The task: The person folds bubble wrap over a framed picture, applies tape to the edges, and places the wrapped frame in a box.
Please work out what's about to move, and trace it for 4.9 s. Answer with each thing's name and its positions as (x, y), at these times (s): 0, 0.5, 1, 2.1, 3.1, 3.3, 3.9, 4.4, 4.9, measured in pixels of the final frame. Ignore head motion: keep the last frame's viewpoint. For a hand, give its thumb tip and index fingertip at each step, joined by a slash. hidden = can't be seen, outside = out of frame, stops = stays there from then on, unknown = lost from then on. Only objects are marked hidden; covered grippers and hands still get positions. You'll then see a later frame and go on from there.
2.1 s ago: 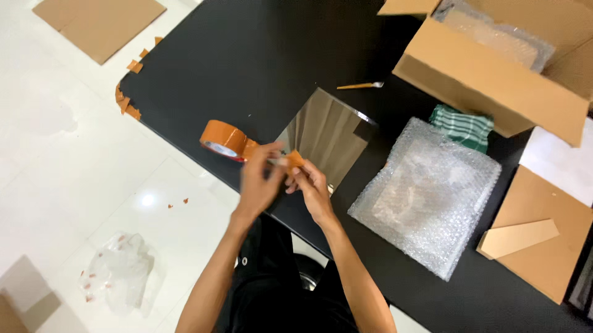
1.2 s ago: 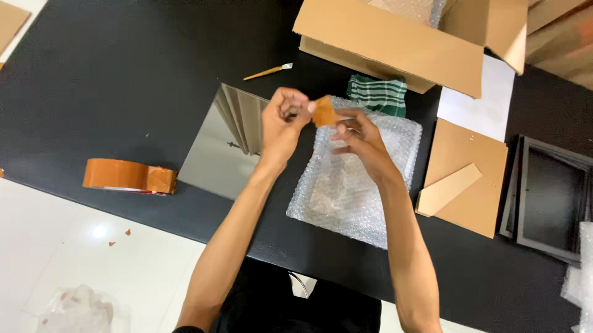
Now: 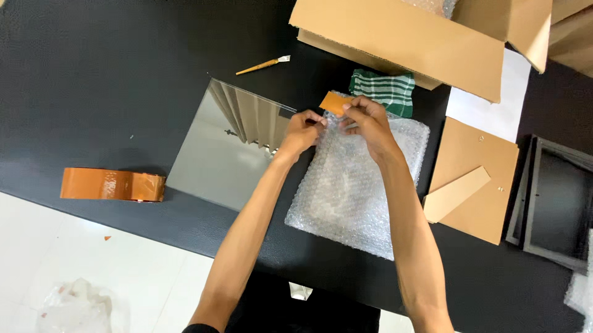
bubble-wrapped picture frame: (356, 181) (356, 181) (356, 181) (356, 181) (359, 180) (361, 181) (366, 176) stops
piece of orange tape: (335, 104) (325, 111) (327, 113) (338, 113) (334, 114) (334, 114) (339, 115) (344, 106) (338, 107)
left hand: (326, 122)/(325, 122) (325, 125)/(325, 123) (327, 126)/(318, 122) (325, 122)/(336, 117) (333, 116)/(331, 126) (339, 117)/(336, 125) (332, 112)/(335, 124) (349, 107)/(346, 113) (341, 103)/(346, 112)
right hand: (343, 105)/(348, 110) (333, 112)/(333, 115) (334, 117)/(334, 117) (334, 124)/(342, 122) (412, 137)/(421, 139) (415, 153)/(428, 154) (430, 149)/(427, 157) (440, 149)/(434, 155) (437, 145)/(430, 151)

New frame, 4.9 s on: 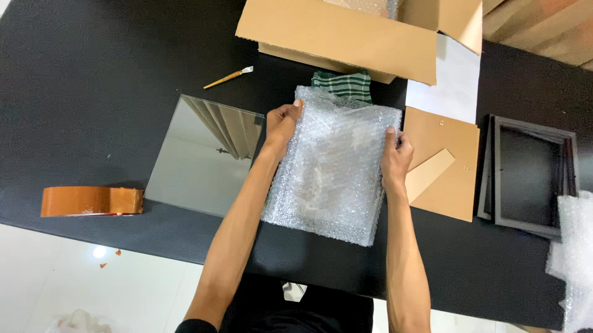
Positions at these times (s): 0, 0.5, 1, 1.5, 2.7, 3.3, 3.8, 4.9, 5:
bubble-wrapped picture frame: (334, 166) (334, 167) (329, 165) (338, 154) (337, 152) (320, 168) stops
orange tape roll in red dispenser: (92, 202) (92, 202) (92, 202) (92, 202) (92, 202) (92, 202) (85, 203) (44, 200) (53, 194)
piece of orange tape: (299, 106) (299, 106) (292, 110) (302, 95) (296, 98) (280, 107) stops
left hand: (298, 101)/(305, 109) (300, 108)/(301, 114) (291, 137)/(299, 145) (298, 132)/(301, 135) (278, 178)/(281, 170) (122, 235)/(130, 225) (69, 245)/(74, 235) outside/(4, 202) outside/(18, 193)
right hand: (393, 130)/(389, 137) (397, 128)/(391, 137) (387, 137)/(385, 139) (387, 143)/(387, 144) (372, 190)/(378, 175) (146, 222)/(144, 201) (103, 233)/(98, 203) (82, 276)/(79, 229) (83, 280)/(71, 241)

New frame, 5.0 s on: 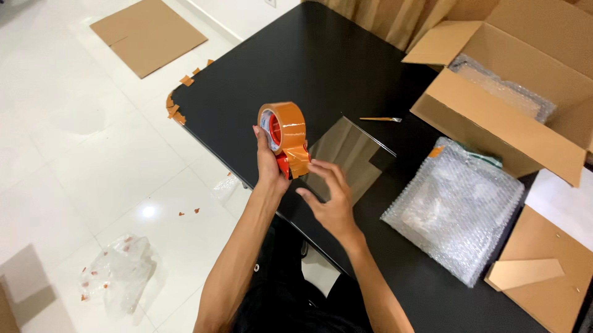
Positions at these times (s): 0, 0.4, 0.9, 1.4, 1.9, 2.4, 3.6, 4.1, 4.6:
orange tape roll in red dispenser: (284, 136) (302, 136) (305, 136) (301, 145) (302, 149) (301, 150) (298, 150) (296, 146) (295, 143)
left hand: (256, 124)/(286, 125) (281, 123)/(307, 128) (283, 120)/(310, 130) (273, 129)/(296, 135) (274, 133)/(296, 142) (273, 135)/(298, 142) (268, 134)/(297, 140) (269, 128)/(294, 133) (271, 126)/(295, 130)
right hand: (300, 188)/(310, 161) (315, 176)/(318, 162) (321, 173)/(318, 170) (316, 184)/(314, 180) (315, 192)/(314, 190) (309, 200)/(308, 197) (308, 198)/(307, 197) (333, 192)/(312, 198) (318, 187)/(311, 195)

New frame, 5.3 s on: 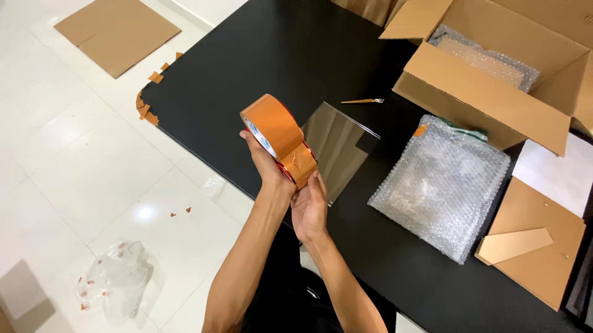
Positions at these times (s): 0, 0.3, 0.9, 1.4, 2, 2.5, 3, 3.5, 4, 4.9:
orange tape roll in red dispenser: (277, 137) (278, 141) (276, 135) (269, 139) (242, 137) (227, 144) (228, 131) (230, 128) (234, 133) (234, 133)
piece of orange tape: hidden hidden hidden (305, 186) (321, 179) (250, 129) (238, 115) (237, 111) (308, 138) (418, 180)
left hand: (245, 129)/(278, 124) (248, 138)/(282, 130) (257, 126)/(281, 120) (253, 127)/(273, 124) (222, 132)/(251, 127) (223, 130)/(229, 133) (218, 140)/(214, 131) (223, 145)/(219, 131) (293, 146)/(301, 141) (416, 185)/(415, 184)
right hand: (316, 174)/(307, 157) (318, 170)/(307, 156) (326, 169)/(306, 167) (308, 177)/(306, 182) (319, 185)/(319, 183) (231, 161)/(250, 134) (227, 143)/(235, 117) (233, 137)/(235, 112) (305, 150)/(306, 147) (414, 191)/(414, 192)

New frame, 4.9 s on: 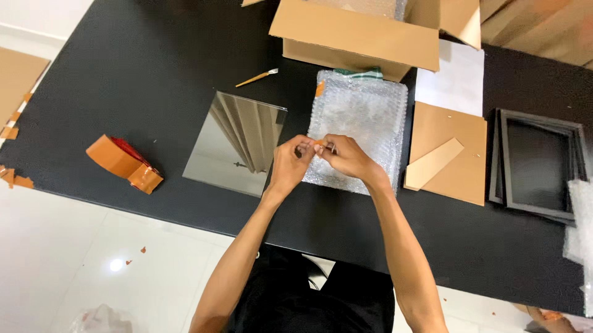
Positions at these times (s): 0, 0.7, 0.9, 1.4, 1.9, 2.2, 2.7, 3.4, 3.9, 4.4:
piece of orange tape: (320, 142) (294, 145) (294, 147) (298, 144) (298, 159) (289, 154) (293, 162) stops
left hand: (318, 148)/(318, 147) (292, 143)/(290, 141) (294, 147)/(293, 145) (277, 146)/(278, 141) (289, 158)/(293, 150) (280, 153)/(279, 143) (286, 159)/(288, 154) (293, 160)/(292, 155) (292, 163)/(291, 159) (291, 165)/(287, 155)
right hand: (321, 153)/(322, 154) (306, 142)/(300, 143) (298, 150)/(299, 146) (304, 147)/(305, 146) (300, 154)/(305, 158) (314, 136)/(311, 136) (311, 158)/(308, 154) (333, 164)/(330, 160) (309, 173)/(298, 169) (316, 175)/(303, 170)

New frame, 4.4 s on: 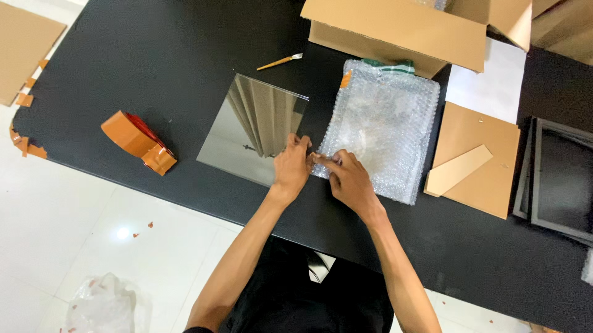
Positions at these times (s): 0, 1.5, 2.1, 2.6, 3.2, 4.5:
bubble-wrapped picture frame: (378, 131) (383, 128) (385, 125) (386, 123) (375, 138) (412, 125)
piece of orange tape: (346, 80) (356, 71) (354, 62) (351, 61) (335, 78) (369, 48)
piece of orange tape: (314, 157) (326, 153) (324, 155) (327, 153) hidden hidden
left hand: (310, 160)/(306, 148) (338, 134)/(335, 125) (316, 163)/(318, 156) (332, 149)/(328, 157) (342, 123)/(340, 135) (361, 111)/(356, 123)
right hand: (335, 173)/(322, 166) (417, 152)/(420, 160) (421, 152)/(421, 159) (423, 152)/(423, 159) (421, 163)/(421, 164) (507, 114)/(484, 113)

